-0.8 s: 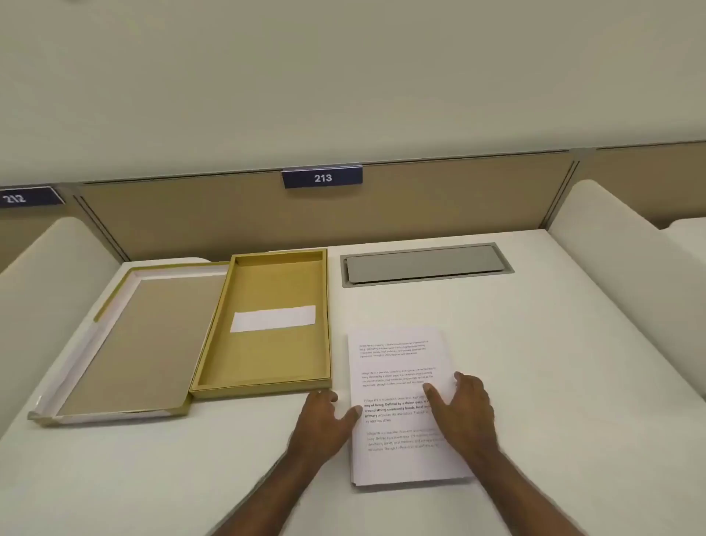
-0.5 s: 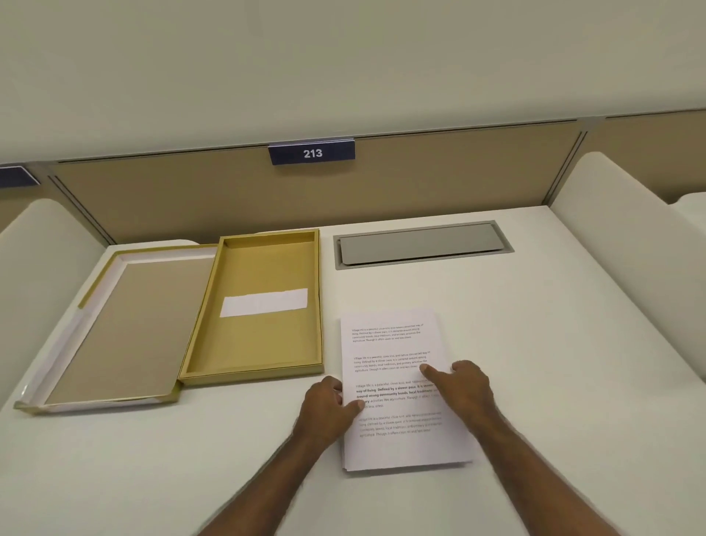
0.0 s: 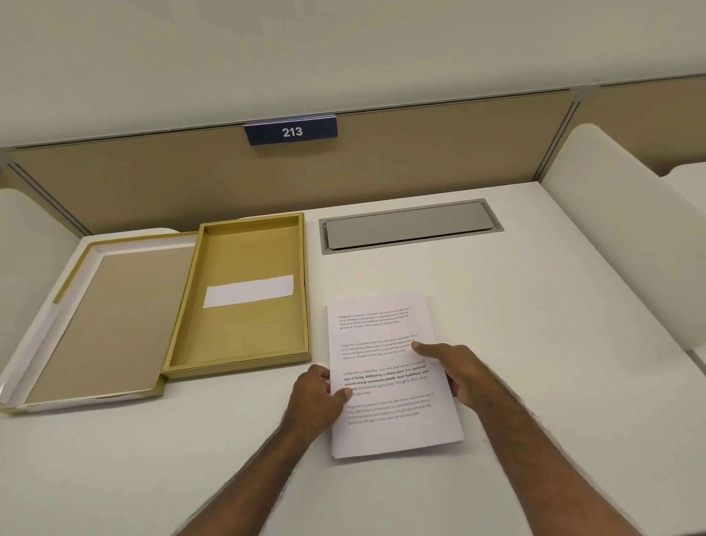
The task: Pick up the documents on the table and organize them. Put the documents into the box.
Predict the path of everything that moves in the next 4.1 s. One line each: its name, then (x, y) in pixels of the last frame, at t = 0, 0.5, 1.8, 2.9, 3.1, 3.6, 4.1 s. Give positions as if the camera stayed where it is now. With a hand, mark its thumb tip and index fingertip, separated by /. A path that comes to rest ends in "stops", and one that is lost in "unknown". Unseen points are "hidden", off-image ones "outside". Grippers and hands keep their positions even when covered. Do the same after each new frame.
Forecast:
stack of printed white documents: (390, 370) (392, 358) (411, 331) (225, 283) (228, 285) (222, 284) (219, 286)
left hand: (349, 390)/(330, 379) (360, 354)/(344, 371) (363, 373)/(358, 342) (215, 319)/(210, 313) (218, 321)/(210, 316) (225, 340)/(208, 316) (219, 355)/(195, 302)
right hand: (410, 349)/(411, 354) (421, 355)/(416, 338) (444, 375)/(439, 350) (267, 306)/(280, 297) (270, 306)/(286, 297) (265, 304)/(285, 293) (252, 346)/(284, 289)

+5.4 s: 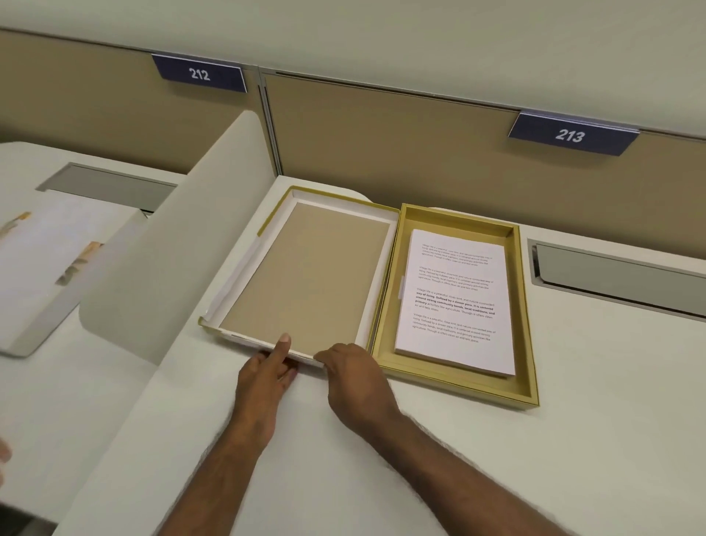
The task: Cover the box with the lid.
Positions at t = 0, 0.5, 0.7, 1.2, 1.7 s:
yellow and white box lid: (307, 272) (318, 232) (384, 217) (451, 270) (452, 291)
left hand: (288, 341)/(290, 348) (331, 320)/(308, 294) (364, 318)/(349, 284) (424, 360)/(390, 297) (382, 342)/(385, 325)
right hand: (338, 365)/(318, 353) (371, 280)/(364, 277) (443, 237)/(419, 241) (527, 312)/(518, 306) (534, 355)/(532, 356)

